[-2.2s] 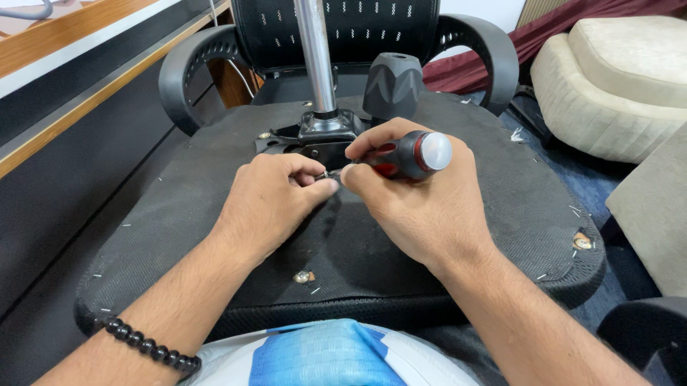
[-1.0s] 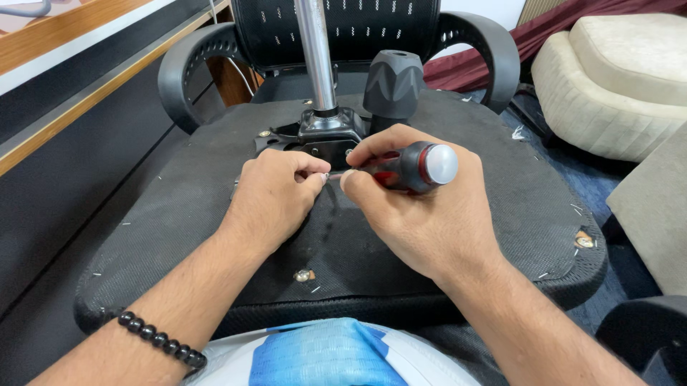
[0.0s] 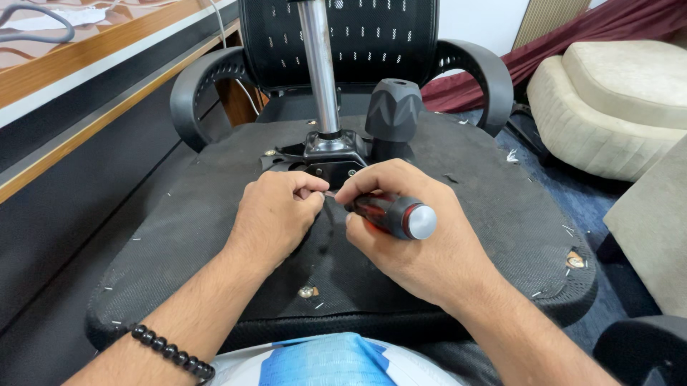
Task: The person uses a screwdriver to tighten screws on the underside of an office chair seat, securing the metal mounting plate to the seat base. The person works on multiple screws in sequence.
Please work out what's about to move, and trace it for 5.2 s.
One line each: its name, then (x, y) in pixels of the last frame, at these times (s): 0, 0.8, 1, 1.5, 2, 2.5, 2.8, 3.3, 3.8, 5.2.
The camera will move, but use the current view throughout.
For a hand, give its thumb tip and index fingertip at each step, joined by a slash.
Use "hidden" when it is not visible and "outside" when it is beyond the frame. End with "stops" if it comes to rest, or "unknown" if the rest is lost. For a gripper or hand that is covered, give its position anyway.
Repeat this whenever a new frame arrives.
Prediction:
red and black screwdriver: (382, 211) (368, 225) (358, 239) (364, 229) (366, 210) (363, 214) (346, 212) (342, 241) (346, 241) (358, 247)
left hand: (318, 198)/(324, 188) (316, 193)/(322, 187) (314, 193)/(320, 191) (314, 193)/(320, 188) (313, 197)/(321, 188) (330, 210)/(322, 219) (324, 204)/(328, 202) (329, 215)/(328, 195) (334, 224)/(334, 191) (346, 216)/(333, 198)
right hand: (353, 227)/(348, 197) (346, 241)/(333, 216) (342, 255)/(325, 232) (339, 244)/(328, 213) (325, 219)/(335, 196) (319, 225)/(329, 191) (336, 249)/(339, 188) (314, 282)/(354, 247) (362, 315)/(339, 272) (346, 307)/(361, 255)

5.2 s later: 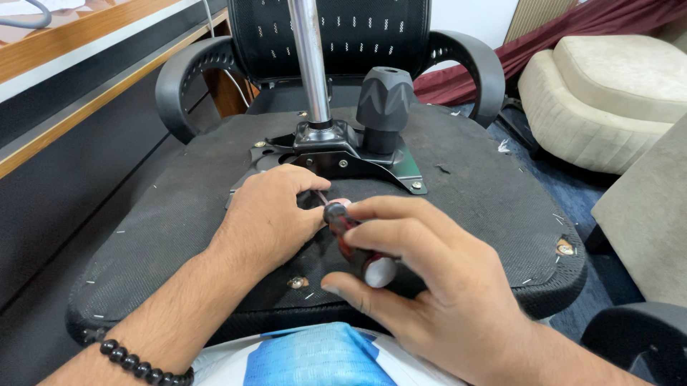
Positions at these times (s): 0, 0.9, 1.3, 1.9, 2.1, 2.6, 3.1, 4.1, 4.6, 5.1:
red and black screwdriver: (349, 234) (349, 240) (350, 236) (351, 236) (364, 224) (360, 220) (359, 231) (363, 229) stops
left hand: (337, 206)/(324, 188) (345, 208)/(315, 180) (346, 211)/(319, 186) (348, 209)/(308, 178) (341, 207)/(311, 172) (334, 213)/(301, 195) (338, 211)/(307, 188) (327, 210)/(312, 193) (329, 209)/(313, 202) (329, 211)/(312, 199)
right hand: (337, 295)/(352, 242) (334, 284)/(377, 247) (334, 277)/(374, 242) (350, 276)/(354, 226) (370, 260)/(375, 209) (373, 248)/(389, 216) (381, 259)/(373, 236) (376, 257)/(370, 226) (378, 252)/(370, 225) (380, 247)/(373, 228)

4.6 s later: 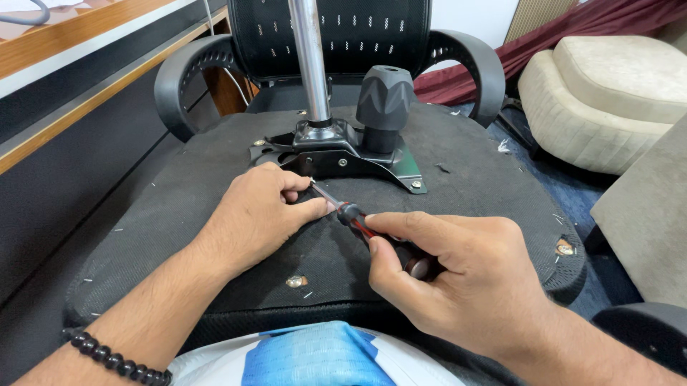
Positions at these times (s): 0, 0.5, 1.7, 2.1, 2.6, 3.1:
left hand: (327, 208)/(312, 201) (328, 209)/(311, 197) (311, 195)/(308, 178) (312, 196)/(305, 185) (310, 196)/(308, 190) (310, 196)/(316, 180)
right hand: (376, 250)/(368, 223) (379, 245)/(371, 226) (357, 272)/(359, 227) (354, 261)/(367, 215) (355, 280)/(351, 242) (356, 258)/(384, 207)

